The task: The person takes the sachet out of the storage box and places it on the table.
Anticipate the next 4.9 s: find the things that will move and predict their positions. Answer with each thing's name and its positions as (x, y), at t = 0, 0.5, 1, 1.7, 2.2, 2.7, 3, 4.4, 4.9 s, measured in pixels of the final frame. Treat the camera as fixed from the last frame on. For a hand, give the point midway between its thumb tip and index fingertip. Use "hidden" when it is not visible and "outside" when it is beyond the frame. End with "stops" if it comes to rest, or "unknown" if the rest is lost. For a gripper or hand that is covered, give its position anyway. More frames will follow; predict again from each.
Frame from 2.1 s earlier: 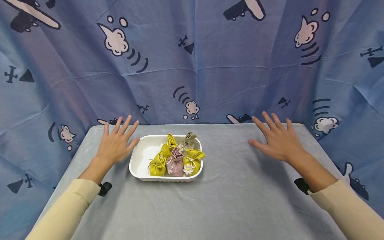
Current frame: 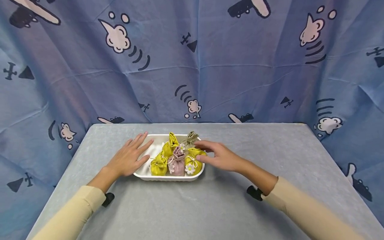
yellow drawstring sachet: (194, 163) (193, 163) (191, 165) (191, 164) (193, 157) (209, 144) (219, 140) (228, 146) (226, 145)
right hand: (201, 150) (198, 153) (193, 158) (192, 155) (195, 146) (213, 132) (223, 129) (231, 134) (212, 135)

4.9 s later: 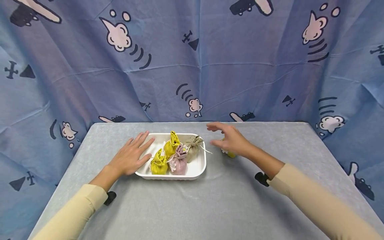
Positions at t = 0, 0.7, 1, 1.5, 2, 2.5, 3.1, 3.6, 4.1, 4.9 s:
gray-green drawstring sachet: (192, 149) (192, 149) (191, 149) (190, 151) (191, 152) (193, 146) (203, 133) (212, 133) (214, 139) (213, 145)
right hand: (214, 134) (201, 139) (198, 140) (196, 141) (198, 141) (200, 136) (210, 120) (219, 120) (220, 127) (220, 131)

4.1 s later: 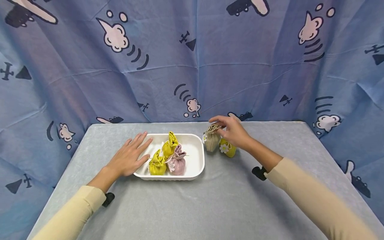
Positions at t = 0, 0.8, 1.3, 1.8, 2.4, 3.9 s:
pink drawstring sachet: (177, 161) (177, 161) (177, 161) (177, 161) (176, 162) (184, 154)
right hand: (218, 127) (218, 131) (205, 133) (188, 149) (181, 154) (186, 146)

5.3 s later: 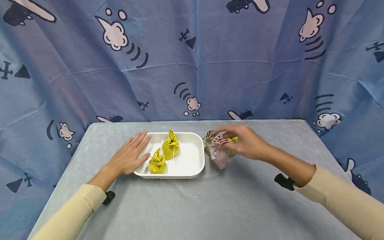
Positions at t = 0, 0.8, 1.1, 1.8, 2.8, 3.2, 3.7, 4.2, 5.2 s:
pink drawstring sachet: (220, 152) (220, 160) (219, 161) (224, 160) stops
right hand: (224, 139) (225, 148) (223, 148) (202, 144) (180, 138) (175, 138) (173, 140) (176, 143) (179, 138)

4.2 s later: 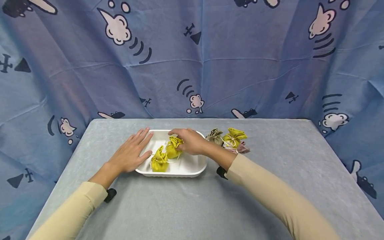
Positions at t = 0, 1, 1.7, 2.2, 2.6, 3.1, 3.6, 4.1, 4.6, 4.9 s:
yellow drawstring sachet: (174, 147) (180, 147) (201, 139) (229, 132) (249, 128) (265, 130) (260, 140) (257, 144) stops
right hand: (179, 141) (183, 137) (205, 129) (232, 121) (254, 115) (270, 119) (265, 129) (261, 136) (258, 131) (246, 120)

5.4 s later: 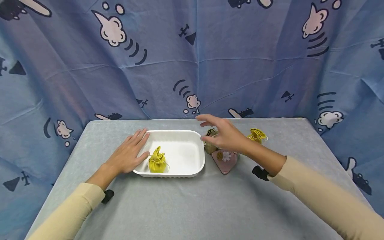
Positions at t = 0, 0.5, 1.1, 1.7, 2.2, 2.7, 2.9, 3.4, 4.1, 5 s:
yellow drawstring sachet: (157, 161) (157, 161) (157, 161) (156, 161) (154, 162) (155, 164) (158, 164) (169, 161) (189, 150) (231, 151)
right hand: (205, 130) (180, 144) (164, 155) (160, 157) (156, 163) (157, 164) (163, 161) (173, 155) (195, 142) (241, 141)

